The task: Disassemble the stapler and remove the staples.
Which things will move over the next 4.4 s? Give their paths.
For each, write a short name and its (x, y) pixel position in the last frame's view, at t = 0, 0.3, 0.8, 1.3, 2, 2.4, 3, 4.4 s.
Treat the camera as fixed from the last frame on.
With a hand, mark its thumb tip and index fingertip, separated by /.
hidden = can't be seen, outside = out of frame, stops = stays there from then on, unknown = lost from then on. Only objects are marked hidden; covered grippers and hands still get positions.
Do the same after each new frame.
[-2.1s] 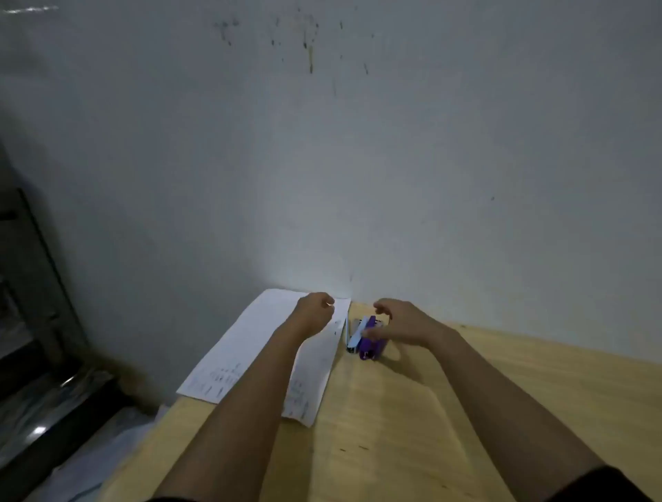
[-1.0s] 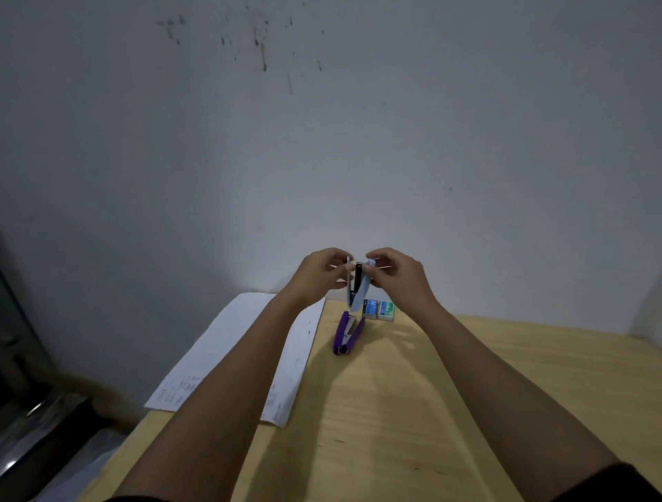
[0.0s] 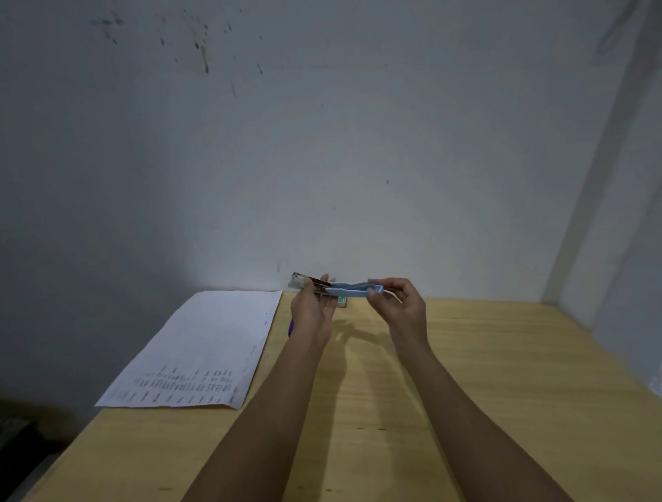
light blue stapler: (335, 288) (315, 299) (340, 293) (339, 317) (338, 326) (300, 355) (292, 359) (288, 357)
green staple box: (341, 301) (341, 301) (341, 301) (341, 301) (341, 301) (341, 301) (338, 297) (368, 364)
left hand: (310, 277)/(320, 277) (306, 275)/(313, 278) (344, 288)/(341, 312) (376, 307)/(366, 297) (332, 332)/(331, 324) (322, 341)/(321, 326) (319, 345)/(317, 320) (335, 355)/(338, 337)
right hand: (368, 291)/(378, 285) (351, 311)/(356, 309) (391, 294)/(369, 296) (384, 313)/(372, 312) (372, 330)/(367, 335) (368, 338)/(349, 319) (345, 306)/(337, 296) (378, 369)/(369, 353)

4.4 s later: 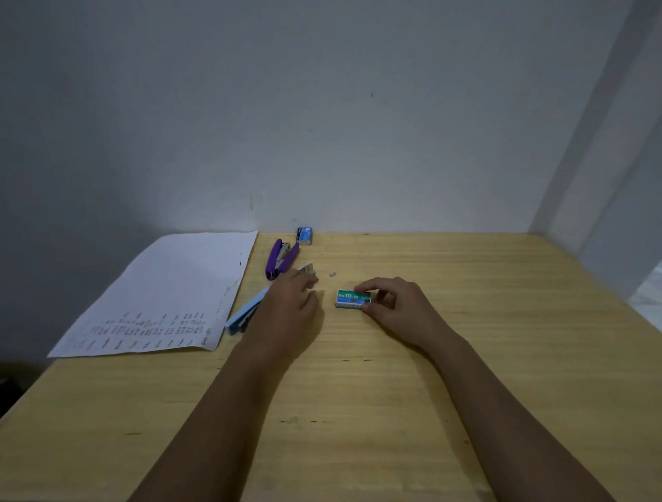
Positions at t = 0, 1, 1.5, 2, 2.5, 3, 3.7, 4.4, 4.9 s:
green staple box: (353, 299) (359, 299) (359, 288) (349, 289) (339, 293) (341, 296) (340, 296) (331, 293) (332, 294)
left hand: (317, 292)/(320, 273) (332, 307)/(331, 293) (335, 298)/(334, 280) (329, 284)/(333, 274) (327, 287)/(325, 276) (323, 286)/(325, 277) (347, 301)/(350, 276) (340, 300)/(342, 276) (342, 302)/(343, 278)
right hand: (363, 303)/(353, 287) (373, 299)/(364, 288) (374, 291)/(364, 276) (358, 295)/(350, 276) (340, 308)/(341, 285) (341, 309)/(341, 282) (359, 305)/(356, 285) (358, 303)/(353, 294) (350, 300)/(348, 300)

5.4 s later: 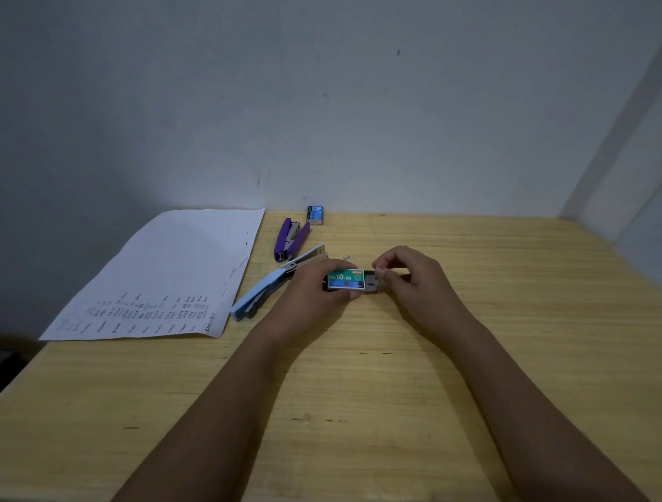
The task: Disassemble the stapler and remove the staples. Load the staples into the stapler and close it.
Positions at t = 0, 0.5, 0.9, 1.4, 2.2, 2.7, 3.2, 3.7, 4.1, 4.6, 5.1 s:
light blue stapler: (275, 278) (275, 278) (275, 278) (275, 278) (300, 263) (325, 264) (307, 286) stops
green staple box: (348, 279) (346, 280) (350, 282) (353, 284) (398, 257) stops
short silver staple strip: hidden hidden hidden hidden hidden hidden (373, 266) (368, 266) (358, 270) (359, 277) (359, 278)
left hand: (357, 289)/(358, 260) (357, 286)/(353, 257) (357, 285)/(355, 261) (353, 288)/(356, 263) (296, 264)/(290, 249) (322, 263)/(333, 247) (343, 263)/(330, 279) (350, 263)/(331, 282) (345, 264)/(335, 277) (348, 266)/(337, 277) (350, 266)/(338, 276)
right hand: (380, 267)/(375, 270) (386, 273)/(381, 259) (373, 280)/(366, 273) (367, 292)/(363, 273) (379, 282)/(377, 272) (372, 271)/(369, 274) (372, 266)/(372, 265) (367, 271)/(371, 264) (356, 272)/(355, 263) (354, 281)/(350, 272) (352, 282)/(349, 268)

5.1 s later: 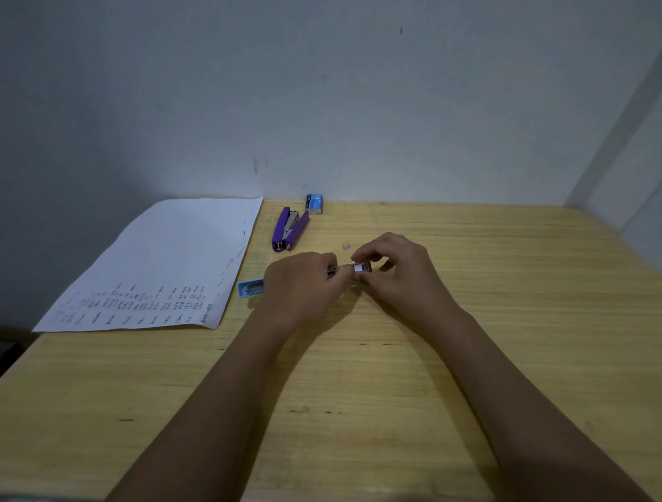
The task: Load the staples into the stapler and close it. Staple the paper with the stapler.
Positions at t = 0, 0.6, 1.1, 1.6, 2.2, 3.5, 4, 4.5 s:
light blue stapler: (307, 277) (339, 257) (371, 235) (354, 250) (358, 256) (228, 196) (314, 175) (366, 190)
white printed paper: (161, 264) (161, 264) (161, 264) (161, 264) (161, 264) (149, 244) (201, 195) (252, 206)
left hand: (350, 256)/(338, 266) (361, 254)/(349, 231) (330, 241)/(327, 223) (346, 244)/(341, 232) (334, 238)/(337, 236) (93, 236)/(96, 235) (134, 211)/(128, 190) (169, 203)/(168, 190)
right hand: (352, 272)/(348, 258) (400, 243)/(390, 238) (435, 232)/(426, 226) (370, 248)/(362, 224) (355, 281)/(357, 230) (212, 226)/(220, 215) (287, 198)/(299, 181) (340, 151)/(329, 168)

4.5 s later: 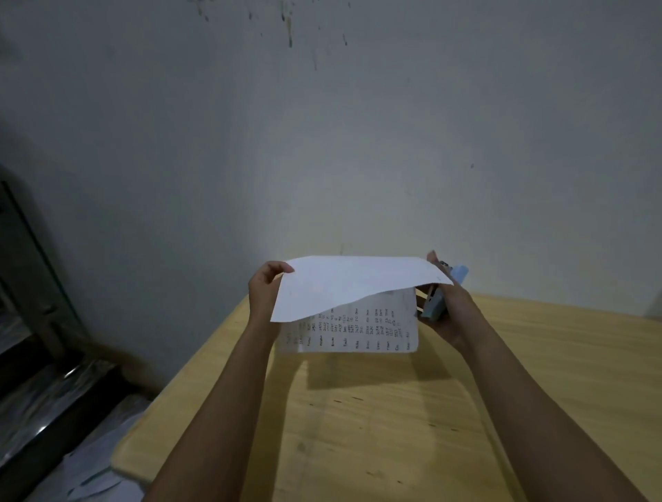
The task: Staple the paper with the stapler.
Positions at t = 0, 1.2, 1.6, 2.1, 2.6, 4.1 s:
light blue stapler: (443, 292) (468, 302) (466, 303) (462, 305) (465, 314) (415, 335)
white printed paper: (354, 295) (373, 289) (372, 283) (372, 277) (377, 273) (379, 258)
left hand: (288, 281)/(292, 274) (323, 284)/(318, 280) (348, 290)/(342, 280) (373, 305)/(356, 280) (384, 317)/(348, 282) (376, 313)/(352, 276)
right hand: (422, 258)/(410, 267) (427, 295)/(438, 289) (423, 294)/(437, 295) (418, 300)/(442, 305) (420, 312)/(447, 309) (415, 300)/(397, 314)

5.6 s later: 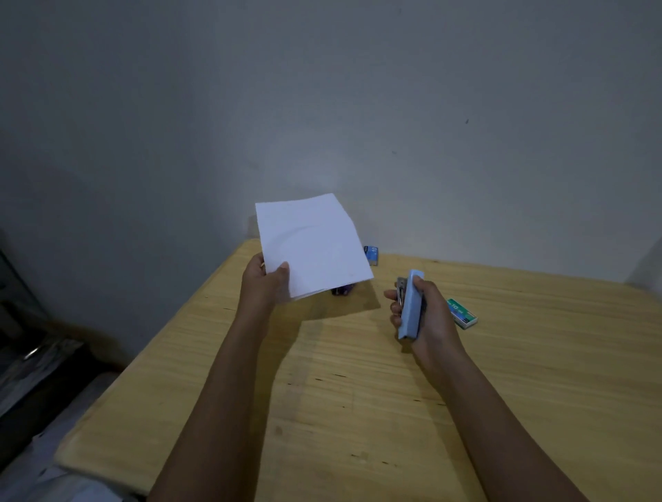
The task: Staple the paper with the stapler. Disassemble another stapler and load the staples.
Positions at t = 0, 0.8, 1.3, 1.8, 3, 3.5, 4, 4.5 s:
light blue stapler: (410, 304) (313, 257) (315, 266) stops
purple stapler: (342, 290) (342, 290) (342, 290) (340, 264) (429, 291) (415, 287) (415, 289) (401, 300)
white printed paper: (311, 245) (262, 272) stops
left hand: (285, 264)/(279, 253) (266, 272)/(260, 264) (269, 278)/(261, 264) (277, 285)/(265, 264) (424, 269)/(426, 259) (365, 254)/(363, 246) (360, 268)/(357, 246) (405, 289)/(401, 291)
right hand: (409, 279)/(393, 283) (314, 254)/(320, 252) (317, 253)/(327, 245) (337, 277)/(361, 255) (451, 269)/(440, 288) (470, 297)/(452, 298) (469, 302)/(451, 298) (453, 298)/(437, 297)

